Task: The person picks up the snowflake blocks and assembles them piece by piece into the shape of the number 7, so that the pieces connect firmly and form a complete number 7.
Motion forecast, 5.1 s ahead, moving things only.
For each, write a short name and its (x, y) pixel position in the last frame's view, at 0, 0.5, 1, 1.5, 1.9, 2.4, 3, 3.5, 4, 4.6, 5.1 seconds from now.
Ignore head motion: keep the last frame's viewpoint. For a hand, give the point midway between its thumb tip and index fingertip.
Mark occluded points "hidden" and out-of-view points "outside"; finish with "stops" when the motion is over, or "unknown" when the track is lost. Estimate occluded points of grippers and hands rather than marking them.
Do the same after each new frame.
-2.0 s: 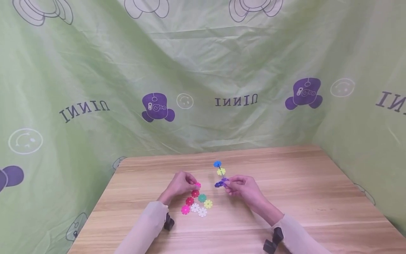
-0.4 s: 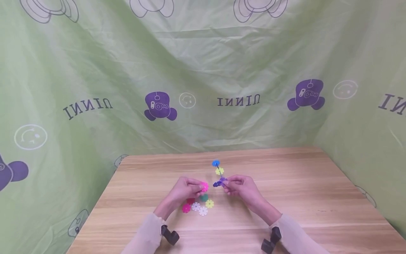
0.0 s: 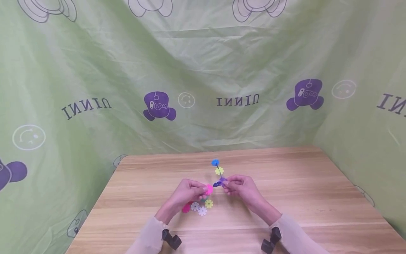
pink snowflake block: (209, 190) (210, 190) (211, 188) (214, 187) (216, 186) (219, 184) (219, 184) (219, 185) (217, 185) stops
red snowflake block: (196, 192) (196, 192) (196, 192) (196, 192) (196, 192) (196, 192) (196, 191) (196, 191) (206, 187) (210, 189) (211, 191)
left hand: (208, 191) (210, 191) (211, 189) (214, 188) (202, 184) (196, 190) (197, 193) (196, 194) (206, 192) (209, 194) (211, 195)
right hand: (225, 184) (224, 186) (221, 187) (216, 192) (219, 191) (222, 189) (222, 189) (222, 190) stops

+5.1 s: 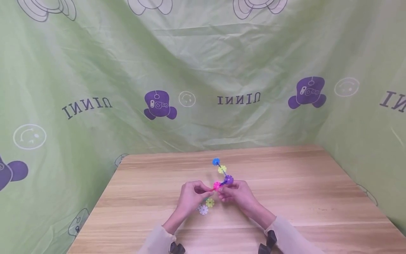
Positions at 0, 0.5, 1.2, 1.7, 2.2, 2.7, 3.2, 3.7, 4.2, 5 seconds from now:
left hand: (212, 194) (213, 194) (204, 193) (204, 197) (204, 199) (204, 196) (207, 192) stops

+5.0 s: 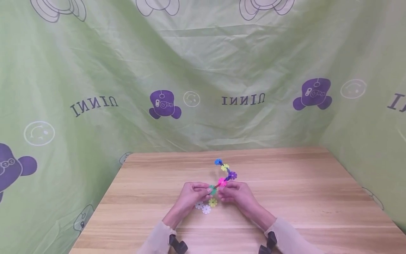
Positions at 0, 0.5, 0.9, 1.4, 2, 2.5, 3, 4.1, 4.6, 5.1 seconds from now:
red snowflake block: (217, 186) (221, 184) (222, 183) (223, 184) (222, 183) (222, 182) stops
red snowflake block: hidden hidden (194, 198) (194, 198) (194, 199) (202, 194) (209, 191) (213, 191) stops
left hand: (211, 191) (212, 186) (202, 190) (195, 199) (195, 202) (201, 197) (208, 195) (213, 193) stops

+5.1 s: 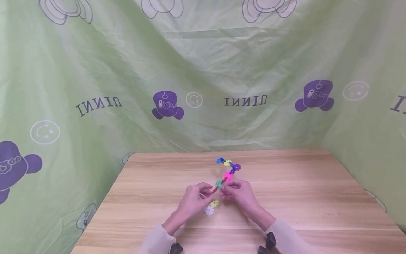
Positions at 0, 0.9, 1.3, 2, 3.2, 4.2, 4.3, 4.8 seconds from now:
pink snowflake block: (191, 207) (191, 207) (191, 207) (206, 200) (211, 195) stops
left hand: (214, 195) (191, 209) (191, 210) (206, 201) (210, 196) stops

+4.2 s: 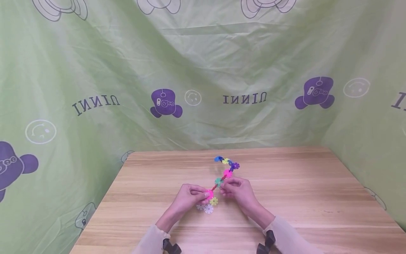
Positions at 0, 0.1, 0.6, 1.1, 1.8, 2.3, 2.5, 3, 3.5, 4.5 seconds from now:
pink snowflake block: (228, 174) (227, 174) (226, 174) (227, 171) (232, 168) (232, 165) (232, 166) (230, 166) (232, 166) (235, 166)
red snowflake block: (223, 177) (223, 178) (222, 178) (223, 176) (229, 172) (229, 170) stops
green snowflake block: (219, 182) (218, 183) (217, 182) (219, 181) (225, 178) (226, 175) stops
red snowflake block: (214, 188) (214, 188) (213, 188) (215, 186) (222, 183) (223, 181) stops
pink snowflake block: (210, 194) (210, 195) (210, 194) (212, 191) (218, 189) (220, 187) stops
yellow snowflake block: (214, 201) (214, 201) (214, 201) (214, 201) (214, 201) (215, 201) (214, 201) (214, 200) (215, 197) (216, 191)
left hand: (209, 195) (209, 195) (209, 194) (211, 193) (204, 197) (213, 202) (214, 203) (213, 205) (214, 200) (215, 198)
right hand: (222, 186) (222, 186) (220, 187) (214, 195) (221, 191) (224, 189) stops

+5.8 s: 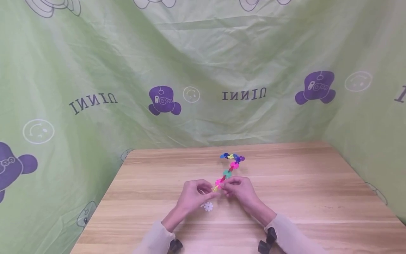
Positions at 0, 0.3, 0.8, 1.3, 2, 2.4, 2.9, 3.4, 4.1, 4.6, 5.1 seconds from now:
pink snowflake block: (234, 165) (236, 163) (235, 164) (234, 163) (233, 163) (232, 163) (232, 162) (232, 161) (229, 161) (230, 159) (230, 156)
red snowflake block: (230, 169) (232, 168) (232, 167) (231, 167) (230, 167) (229, 167) (229, 166) (229, 166) (226, 165) (228, 163) (228, 161)
green snowflake block: (227, 174) (228, 173) (228, 172) (227, 171) (227, 172) (226, 171) (226, 171) (226, 170) (224, 169) (225, 166) (226, 165)
red snowflake block: (223, 179) (224, 178) (225, 177) (223, 177) (223, 177) (222, 177) (222, 176) (223, 176) (222, 174) (223, 171) (224, 170)
pink snowflake block: (219, 183) (221, 183) (221, 182) (219, 182) (218, 182) (219, 182) (218, 181) (219, 181) (219, 179) (221, 176) (222, 176)
yellow snowflake block: (216, 189) (217, 189) (217, 188) (216, 188) (215, 188) (215, 188) (215, 187) (216, 187) (217, 185) (219, 183) (220, 181)
white snowflake block: (201, 203) (201, 203) (201, 203) (200, 202) (206, 197) (211, 197) (213, 195) (215, 193) (214, 191) (217, 189) (218, 188)
left hand: (216, 193) (207, 195) (199, 205) (199, 207) (204, 200) (210, 199) (211, 196) (213, 195) (212, 193) (212, 201) (210, 212)
right hand: (224, 186) (225, 185) (225, 185) (224, 184) (223, 184) (223, 184) (223, 183) (223, 183) (218, 193) (220, 192) (221, 192)

